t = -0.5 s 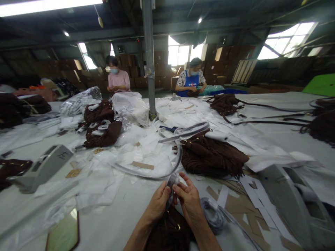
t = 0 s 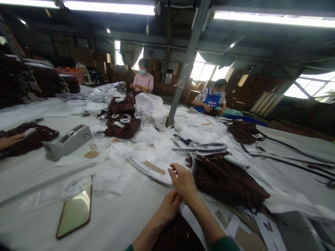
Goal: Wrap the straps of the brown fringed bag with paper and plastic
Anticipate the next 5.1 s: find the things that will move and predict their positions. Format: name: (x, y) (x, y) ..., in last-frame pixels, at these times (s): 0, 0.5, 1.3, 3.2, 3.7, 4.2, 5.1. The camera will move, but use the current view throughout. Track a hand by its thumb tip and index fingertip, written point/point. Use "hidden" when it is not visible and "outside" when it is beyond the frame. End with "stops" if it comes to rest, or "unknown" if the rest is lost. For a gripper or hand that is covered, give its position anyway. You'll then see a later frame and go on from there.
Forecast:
brown fringed bag with wrapped strap: (178, 237) (175, 229) (185, 233) hidden hidden (178, 217) (173, 244)
brown cardboard strip: (154, 167) (155, 159) (182, 197) hidden hidden (178, 186) (172, 188)
right hand: (170, 167)/(171, 165) (157, 158)/(157, 161) (188, 192)/(189, 201) unknown

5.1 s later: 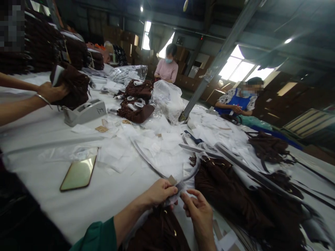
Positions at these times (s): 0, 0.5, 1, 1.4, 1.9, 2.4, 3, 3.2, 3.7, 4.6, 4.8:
brown fringed bag with wrapped strap: (160, 234) (158, 235) (155, 236) (156, 238) (152, 249) (152, 249) outside outside outside outside outside
brown cardboard strip: (172, 181) (173, 187) (176, 190) (173, 188) (172, 199) (172, 196) (175, 191) (178, 194) hidden hidden hidden
left hand: (181, 187)/(177, 200) (177, 197)/(171, 203) (179, 202)/(172, 205) (180, 198)/(170, 207) (174, 195)/(175, 201) (173, 191)/(174, 199) (179, 210)/(177, 212) (179, 216)/(180, 217) (183, 215)/(176, 217) (179, 204)/(175, 208) (179, 206)/(174, 208)
right hand: (183, 193)/(184, 192) (181, 197)/(178, 193) (182, 196)/(180, 193) (180, 202)/(178, 191) (177, 204)/(173, 198) (176, 203)/(174, 197) (180, 204)/(176, 199) (180, 211)/(176, 205) (180, 200)/(179, 204) (189, 213)/(180, 200) (241, 234)/(239, 213)

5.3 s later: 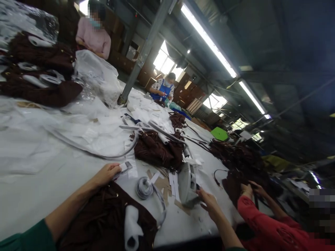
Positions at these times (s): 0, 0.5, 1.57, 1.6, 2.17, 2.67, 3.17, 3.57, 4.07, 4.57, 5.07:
brown fringed bag with wrapped strap: (107, 222) (108, 222) (114, 216) (115, 215) (113, 213) (112, 213) (112, 212) (110, 211) (111, 211) (112, 217) (112, 215)
left hand: (123, 168)/(121, 173) (123, 168)/(122, 173) (124, 168)/(123, 171) (124, 168)/(123, 171) (125, 167)/(126, 170) (125, 167)/(125, 169) (125, 166)/(125, 169) (126, 159)/(124, 171) (126, 159)/(123, 171) (130, 169)/(129, 169) (127, 184)/(128, 171)
right hand: (201, 187)/(198, 193) (201, 190)/(201, 192) (148, 180)/(147, 181) (143, 177)/(142, 179) (124, 163)/(126, 173) (124, 164)/(127, 174) (127, 164)/(132, 165) (126, 169)/(131, 170) (131, 169)/(132, 168) (147, 186)/(147, 185) (140, 183)/(139, 181)

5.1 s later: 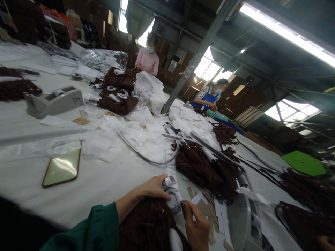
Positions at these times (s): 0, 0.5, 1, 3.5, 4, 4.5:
brown fringed bag with wrapped strap: (152, 227) (150, 227) (151, 229) (127, 101) stops
brown fringed bag with wrapped strap: (224, 174) (224, 174) (224, 174) (224, 174) (228, 177) (255, 186)
left hand: (169, 199)/(171, 185) (168, 196)/(170, 187) (167, 195)/(171, 187) (168, 171)/(164, 170) unknown
right hand: (184, 204)/(181, 201) (186, 214)/(185, 208) (198, 215)/(200, 208) (234, 203)/(230, 194) (232, 157)/(237, 158) (282, 168)/(293, 170)

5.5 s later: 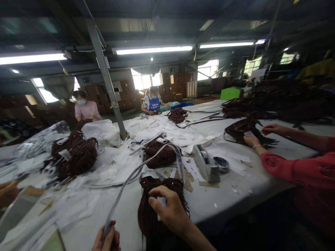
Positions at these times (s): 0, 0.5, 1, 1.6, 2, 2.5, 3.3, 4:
brown fringed bag with wrapped strap: (161, 209) hidden hidden (167, 201) (169, 197) (172, 200) (165, 198) (163, 199)

